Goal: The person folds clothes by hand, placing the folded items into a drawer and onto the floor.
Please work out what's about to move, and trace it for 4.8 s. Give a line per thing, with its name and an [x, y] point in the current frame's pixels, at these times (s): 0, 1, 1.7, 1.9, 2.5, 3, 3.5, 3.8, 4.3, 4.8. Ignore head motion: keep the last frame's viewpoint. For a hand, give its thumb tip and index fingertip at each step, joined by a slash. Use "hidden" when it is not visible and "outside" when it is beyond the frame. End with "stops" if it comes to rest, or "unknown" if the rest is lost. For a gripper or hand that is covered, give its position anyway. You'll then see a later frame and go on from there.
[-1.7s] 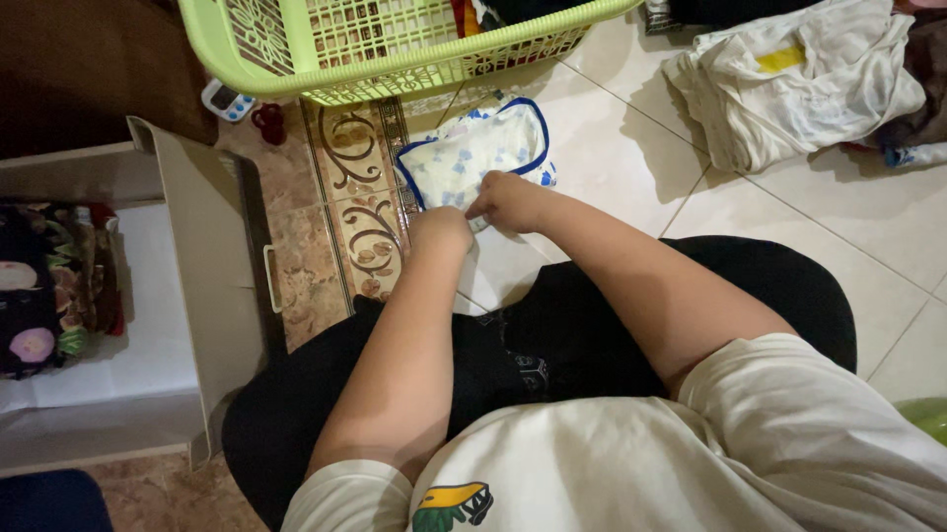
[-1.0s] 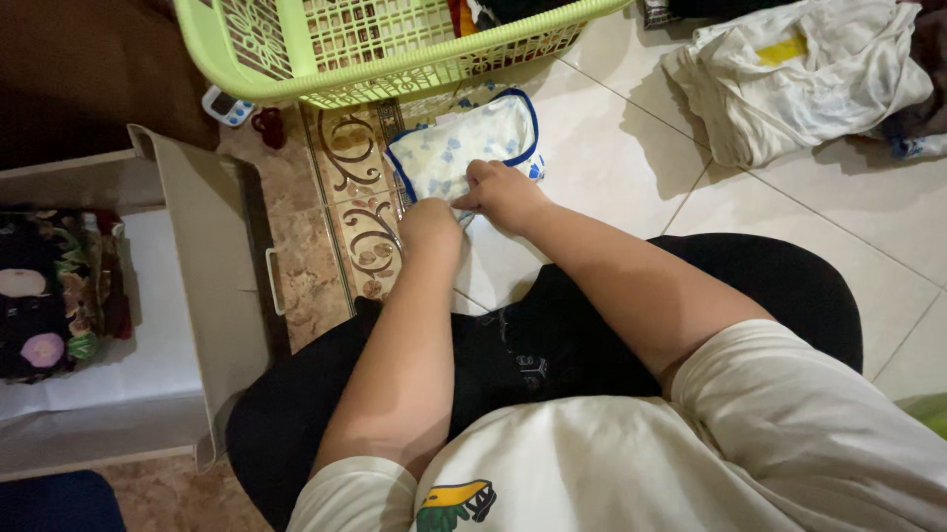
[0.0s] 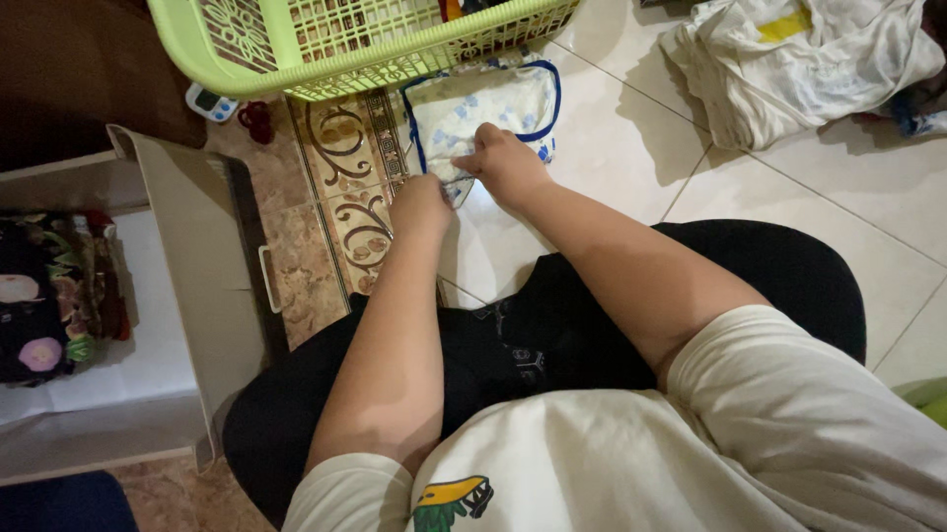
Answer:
white garment with blue print and trim: [481, 115] [488, 122] [509, 175] [511, 173] [503, 165] [520, 163] [425, 254] [283, 290] [75, 299] outside
left hand: [442, 196]/[441, 195] [447, 174]/[440, 147] [447, 173]/[424, 160] [449, 175]/[425, 161] [432, 162]/[429, 191] [474, 172]/[463, 160] [307, 352]/[318, 314] [175, 415]/[175, 377] [28, 382]/[25, 356] outside
right hand: [465, 169]/[459, 166] [538, 110]/[553, 85] [557, 142]/[570, 122] [558, 144]/[572, 125] [537, 131]/[571, 151] [543, 138]/[542, 143] [485, 217]/[454, 217] [293, 269]/[269, 271] outside outside

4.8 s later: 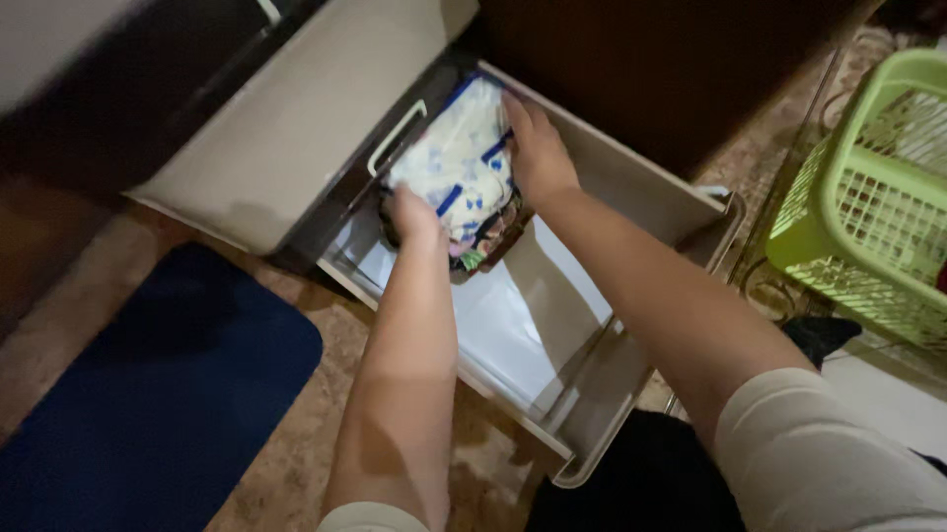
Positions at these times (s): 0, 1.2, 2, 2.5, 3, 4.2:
white garment with blue print and trim: [456, 163] [449, 144] stops
left hand: [410, 180]/[401, 183] outside/[912, 530] outside outside outside outside
right hand: [515, 143]/[507, 98] outside outside outside outside outside

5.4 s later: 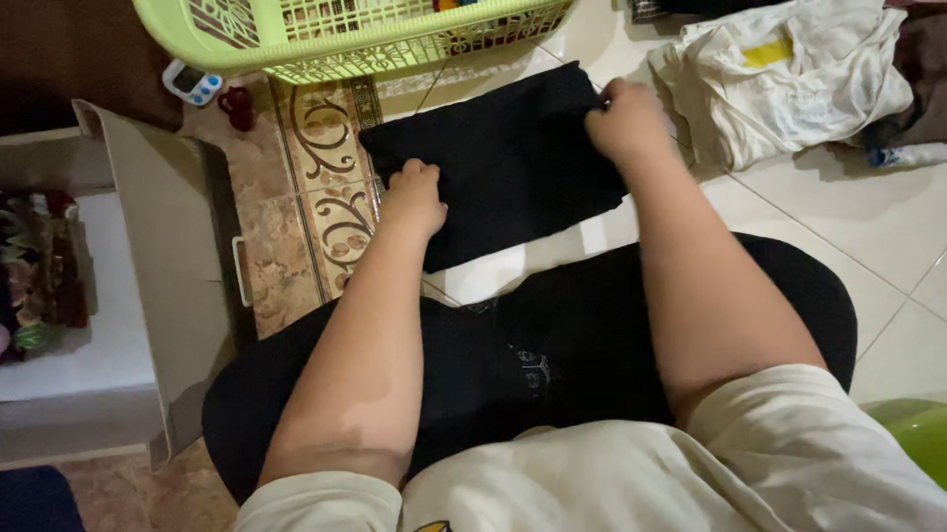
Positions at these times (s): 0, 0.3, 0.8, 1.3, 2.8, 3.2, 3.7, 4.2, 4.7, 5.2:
black garment: [496, 166] [492, 167] [506, 166] [497, 155] [484, 172] [490, 153] [493, 158] [515, 194] [525, 194] [547, 196]
lime green laundry basket: [363, 21] [363, 21] [363, 21] [363, 21] [363, 21] [363, 21] [363, 21] outside outside outside
left hand: [442, 208]/[436, 171] [449, 209]/[449, 169] [423, 180]/[402, 163] [449, 161]/[456, 179] [472, 202]/[435, 228] [452, 186]/[426, 163] [430, 217]/[419, 214] [480, 200]/[446, 172] [499, 188]/[487, 179] [491, 200]/[453, 181]
right hand: [596, 118]/[607, 100] [547, 140]/[574, 111] [582, 148]/[607, 133] [511, 166]/[513, 138] [522, 168]/[545, 141] [530, 164]/[526, 127] [535, 145]/[554, 161] [457, 82]/[434, 26] [506, 92]/[532, 91] [591, 191]/[596, 176]

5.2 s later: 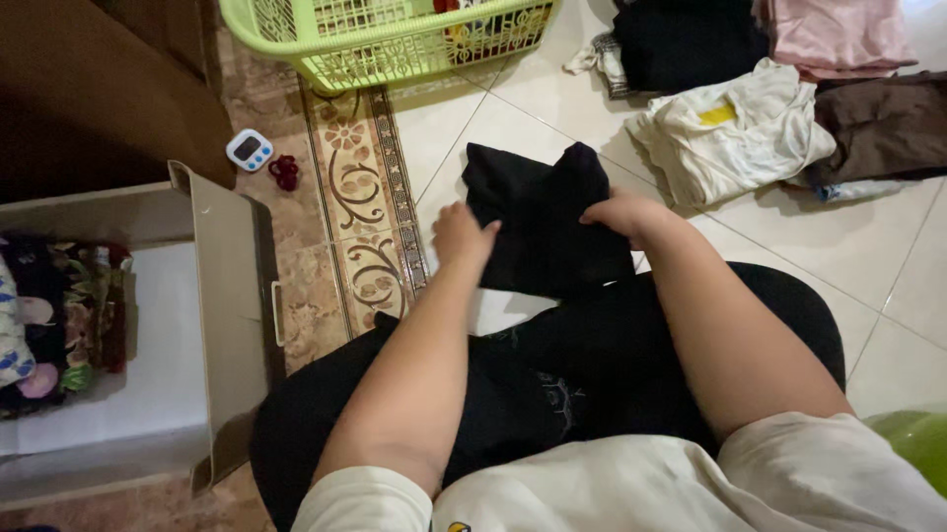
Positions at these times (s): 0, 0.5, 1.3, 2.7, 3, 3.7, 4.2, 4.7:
black garment: [545, 222] [527, 194] [484, 191] [521, 195] [513, 200] [516, 193] stops
left hand: [497, 226]/[463, 211] [426, 214]/[416, 210] [401, 245]/[393, 242] [446, 181]/[445, 177] [450, 223]/[448, 218] [402, 194]/[400, 172] [441, 208]/[436, 184] [453, 216]/[450, 205]
right hand: [582, 218]/[585, 207] [603, 180]/[591, 176] [611, 158]/[613, 146] [486, 204]/[488, 211] [468, 216]/[472, 219] [475, 214]/[475, 186] [493, 212]/[479, 195] [485, 212]/[481, 204]

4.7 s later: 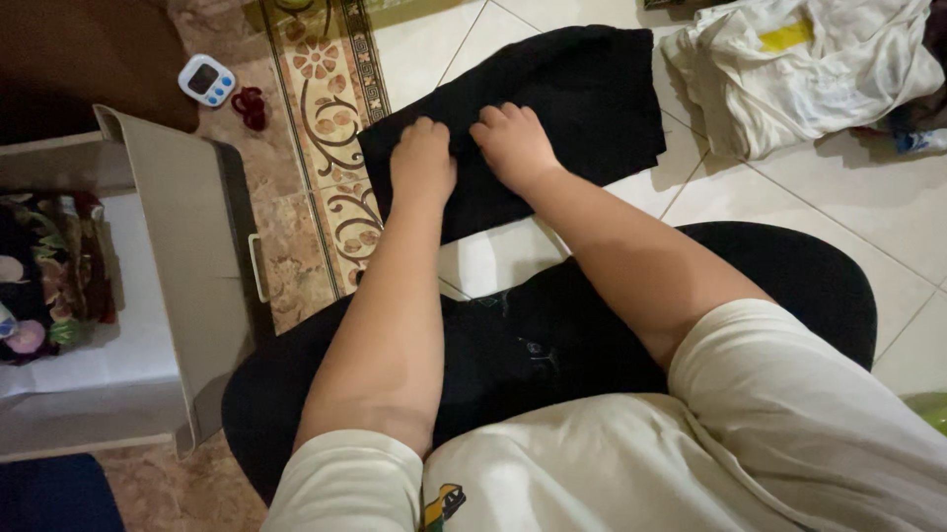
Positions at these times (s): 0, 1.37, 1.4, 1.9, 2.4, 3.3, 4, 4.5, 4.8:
black garment: [518, 126] [490, 157] [485, 157] [474, 167] [470, 170] [772, 66] outside outside outside
left hand: [445, 157]/[441, 143] [492, 165]/[437, 120] [494, 167]/[440, 121] [410, 126]/[394, 135] [447, 153]/[398, 139] [579, 67]/[549, 16] outside outside outside
right hand: [482, 151]/[477, 141] [517, 115]/[535, 69] [502, 124]/[516, 78] [446, 168]/[465, 140] [460, 140]/[469, 116] [764, 34]/outside outside outside outside

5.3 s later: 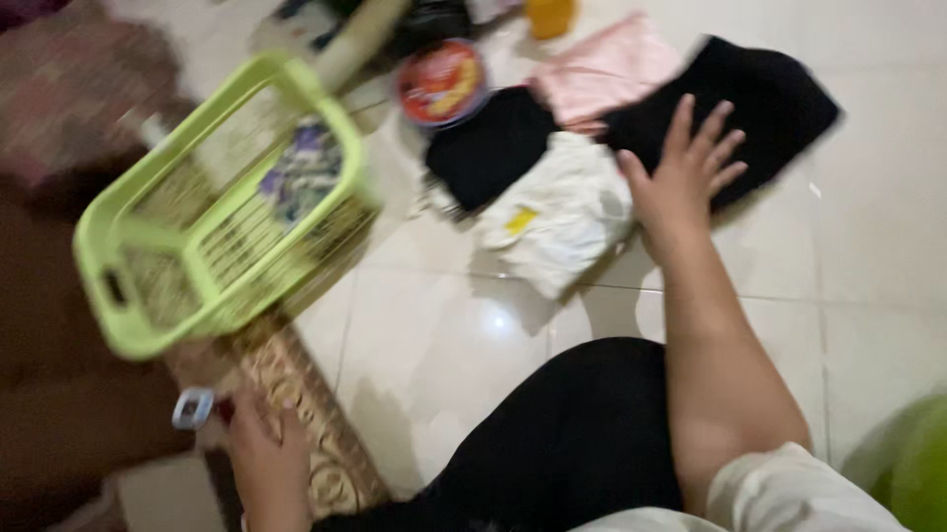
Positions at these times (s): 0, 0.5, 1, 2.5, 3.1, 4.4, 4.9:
black garment: [732, 118] [591, 274] stops
lime green laundry basket: [225, 207] [225, 207] [334, 133] [321, 253] [304, 264] [242, 273] [242, 273]
purple and green patterned garment: [300, 174] [300, 174] [300, 174] [420, 201] [413, 200] [403, 257] [435, 363]
left hand: [293, 400]/[253, 375] [303, 392]/[273, 377] [289, 385]/[275, 376] [346, 380]/[339, 376] [345, 379]/[337, 376] [316, 393]/[320, 366] [341, 396]/[345, 386]
right hand: [620, 159]/[692, 100] [340, 372]/[305, 322] [321, 260]/[320, 226] [401, 272]/[377, 233] [388, 262]/[371, 240] [415, 359]/[404, 332] [350, 283]/[352, 285]

